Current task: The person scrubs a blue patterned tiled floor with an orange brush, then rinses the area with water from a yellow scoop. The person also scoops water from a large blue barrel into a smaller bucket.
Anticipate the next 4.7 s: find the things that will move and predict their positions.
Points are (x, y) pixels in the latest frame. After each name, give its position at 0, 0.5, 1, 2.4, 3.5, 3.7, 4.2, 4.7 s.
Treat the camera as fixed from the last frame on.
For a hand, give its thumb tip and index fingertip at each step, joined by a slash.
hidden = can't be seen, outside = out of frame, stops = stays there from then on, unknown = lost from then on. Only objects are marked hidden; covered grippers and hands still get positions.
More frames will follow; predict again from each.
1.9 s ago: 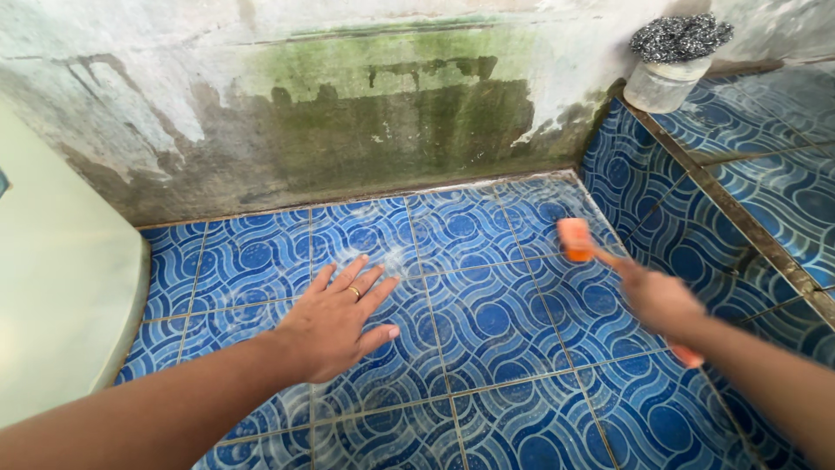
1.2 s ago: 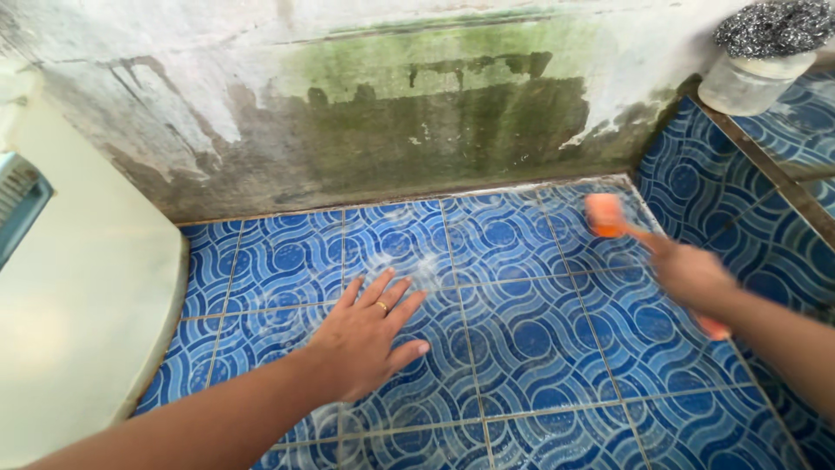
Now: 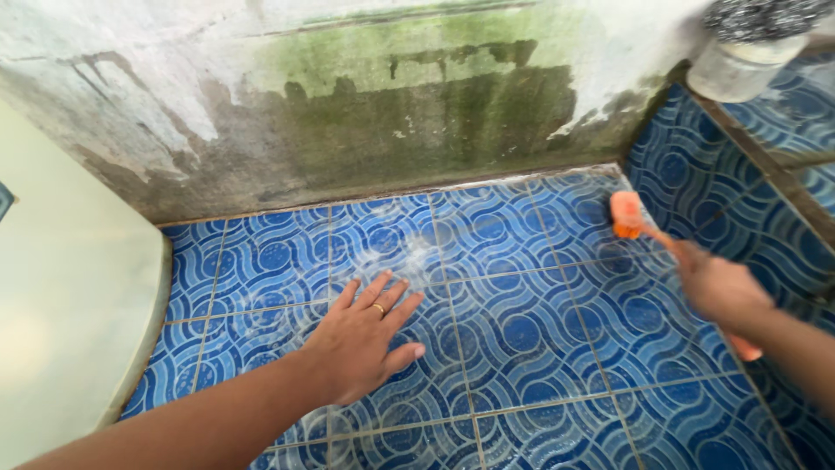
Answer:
orange long-handled scrub brush: (672, 245) (631, 313) (544, 368) (614, 375) (636, 428) (697, 402) (607, 380) (622, 322)
left hand: (419, 349)/(415, 296) (432, 351)/(431, 292) (423, 357)/(423, 294) (433, 352)/(434, 291) (471, 365)/(472, 301) (468, 362)/(471, 299) (468, 359)/(468, 299) (457, 358)/(457, 300)
right hand: (675, 253)/(678, 246) (650, 322)/(658, 359) (576, 405)/(552, 361) (656, 403)/(657, 396) outside/(665, 441) (734, 430)/outside (656, 434)/(626, 376) (643, 332)/(649, 373)

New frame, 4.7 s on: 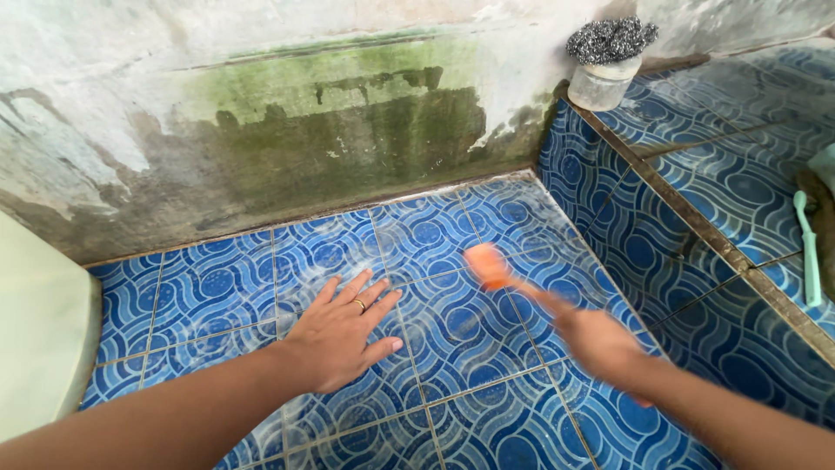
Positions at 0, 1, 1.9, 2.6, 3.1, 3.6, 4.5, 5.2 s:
orange long-handled scrub brush: (545, 300) (591, 278) (687, 285) (723, 306) (707, 267) (715, 254) (717, 295) (727, 343)
left hand: (397, 343)/(394, 293) (394, 337)/(393, 289) (427, 337)/(428, 280) (420, 336)/(421, 281) (435, 334)/(435, 278) (433, 330)/(434, 274) (435, 331)/(436, 276) (425, 335)/(425, 281)
right hand: (562, 305)/(574, 342) (596, 278)/(585, 298) (701, 314)/(693, 295) (728, 329)/(718, 311) (712, 289)/(703, 267) (716, 270)/(709, 252) (717, 317)/(712, 304) (739, 372)/(731, 344)

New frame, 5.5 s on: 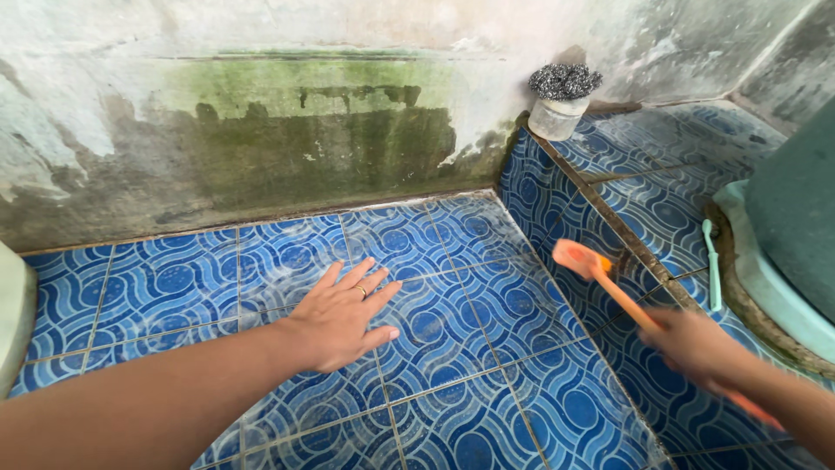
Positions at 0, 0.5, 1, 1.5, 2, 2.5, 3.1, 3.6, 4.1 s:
orange long-handled scrub brush: (639, 315) (665, 355) (627, 301) (600, 255) (630, 274) (627, 256) (598, 269) (578, 240) (572, 310)
right hand: (639, 334)/(632, 317) (677, 386)/(679, 362) (628, 317)/(626, 310) (599, 266)/(601, 262) (642, 295)/(639, 276) (641, 280)/(638, 260) (602, 290)/(604, 283) (581, 256)/(585, 253) (572, 329)/(579, 338)

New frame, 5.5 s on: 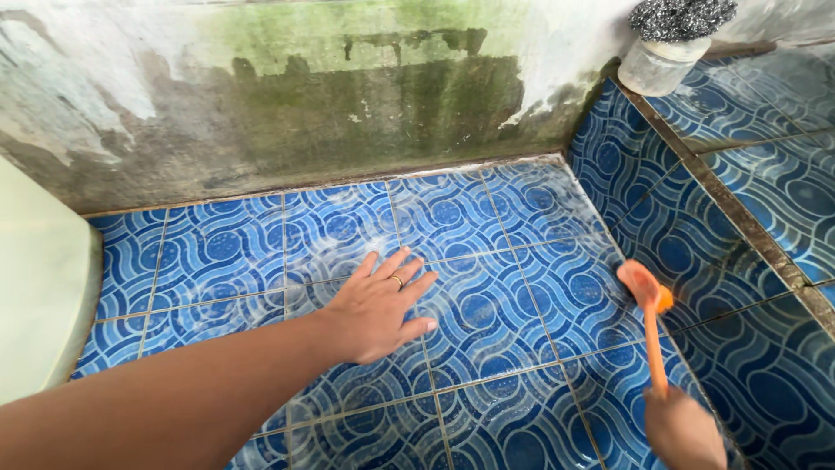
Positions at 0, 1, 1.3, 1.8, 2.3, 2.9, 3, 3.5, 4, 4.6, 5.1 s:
orange long-handled scrub brush: (656, 362) (654, 313) (671, 327) (651, 280) (674, 335) (677, 341) (673, 329) (642, 226) (645, 186) (662, 212) (693, 268)
left hand: (431, 323)/(431, 273) (435, 332)/(435, 276) (438, 329)/(439, 275) (437, 329)/(437, 275) (435, 322)/(433, 271) (429, 317)/(428, 265) (430, 316)/(428, 262) (420, 307)/(416, 257) (421, 307)/(418, 256) stops
right hand: (645, 388)/(664, 399) (651, 332)/(665, 352) (671, 355)/(687, 374) (651, 298)/(667, 315) (681, 365)/(696, 378) (684, 374)/(704, 388) (685, 364)/(702, 377) (641, 248)/(661, 266) (645, 211)/(668, 229) (663, 240)/(686, 257) (693, 301)/(718, 311)

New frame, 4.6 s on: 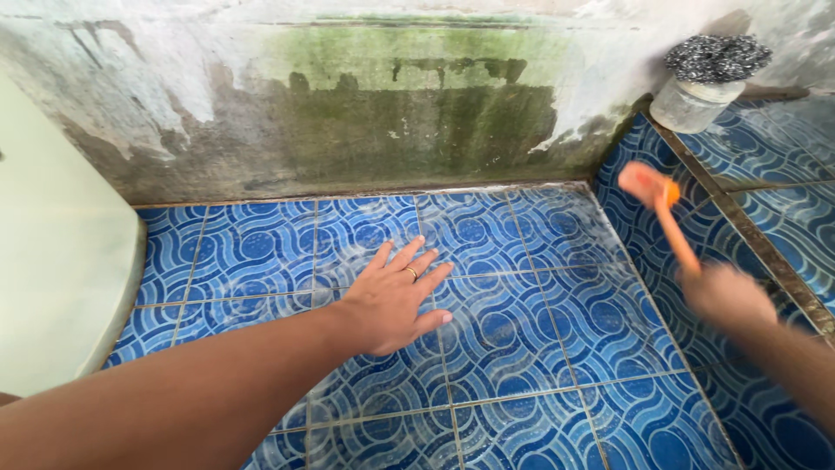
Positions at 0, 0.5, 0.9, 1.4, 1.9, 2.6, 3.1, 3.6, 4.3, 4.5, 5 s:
orange long-handled scrub brush: (681, 247) (709, 305) (698, 227) (706, 224) (752, 275) (733, 215) (751, 240) (737, 300) (742, 317) (742, 317) (756, 317)
left hand: (449, 316)/(447, 264) (446, 316)/(444, 263) (453, 314)/(453, 260) (453, 316)/(451, 262) (453, 318)/(452, 263) (467, 308)/(466, 248) (465, 312)/(467, 245) (444, 345)/(449, 274) (524, 280)/(508, 212) (544, 257)/(523, 193) (513, 272)/(521, 207)
right hand: (680, 274)/(702, 293) (708, 336)/(732, 349) (687, 249)/(715, 276) (701, 250)/(726, 275) (745, 304)/(768, 331) (751, 227)/(762, 228) (767, 245)/(767, 251) (748, 306)/(744, 291) (721, 267)/(743, 205) (717, 268)/(739, 205) (789, 319)/(764, 292)

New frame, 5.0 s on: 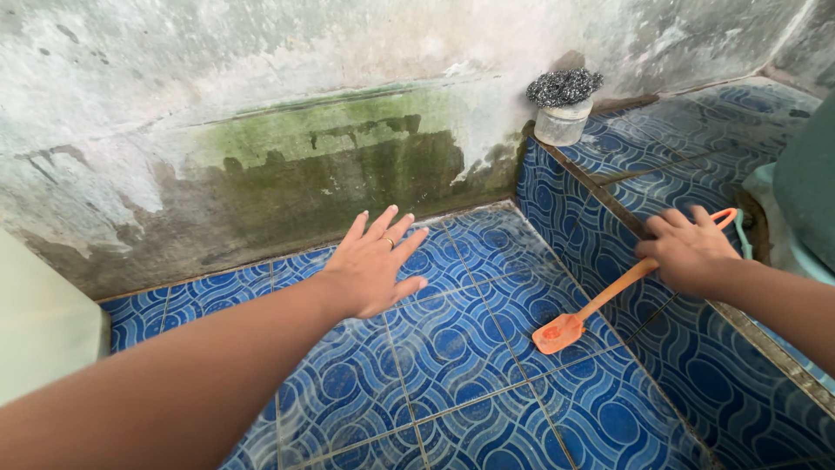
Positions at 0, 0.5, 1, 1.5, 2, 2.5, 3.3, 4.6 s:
orange long-handled scrub brush: (633, 275) (637, 310) (637, 218) (653, 171) (715, 219) (638, 174) (636, 174) (601, 248)
left hand: (425, 281)/(423, 229) (391, 322)/(401, 253) (363, 345)/(376, 267) (369, 334)/(376, 260) (378, 335)/(386, 262) (395, 317)/(397, 249) (387, 322)/(396, 247) (345, 364)/(352, 292)
right hand: (659, 271)/(639, 255) (675, 315)/(659, 294) (636, 234)/(631, 200) (658, 180)/(645, 167) (729, 238)/(713, 210) (642, 185)/(629, 170) (649, 181)/(627, 169) (621, 242)/(602, 243)

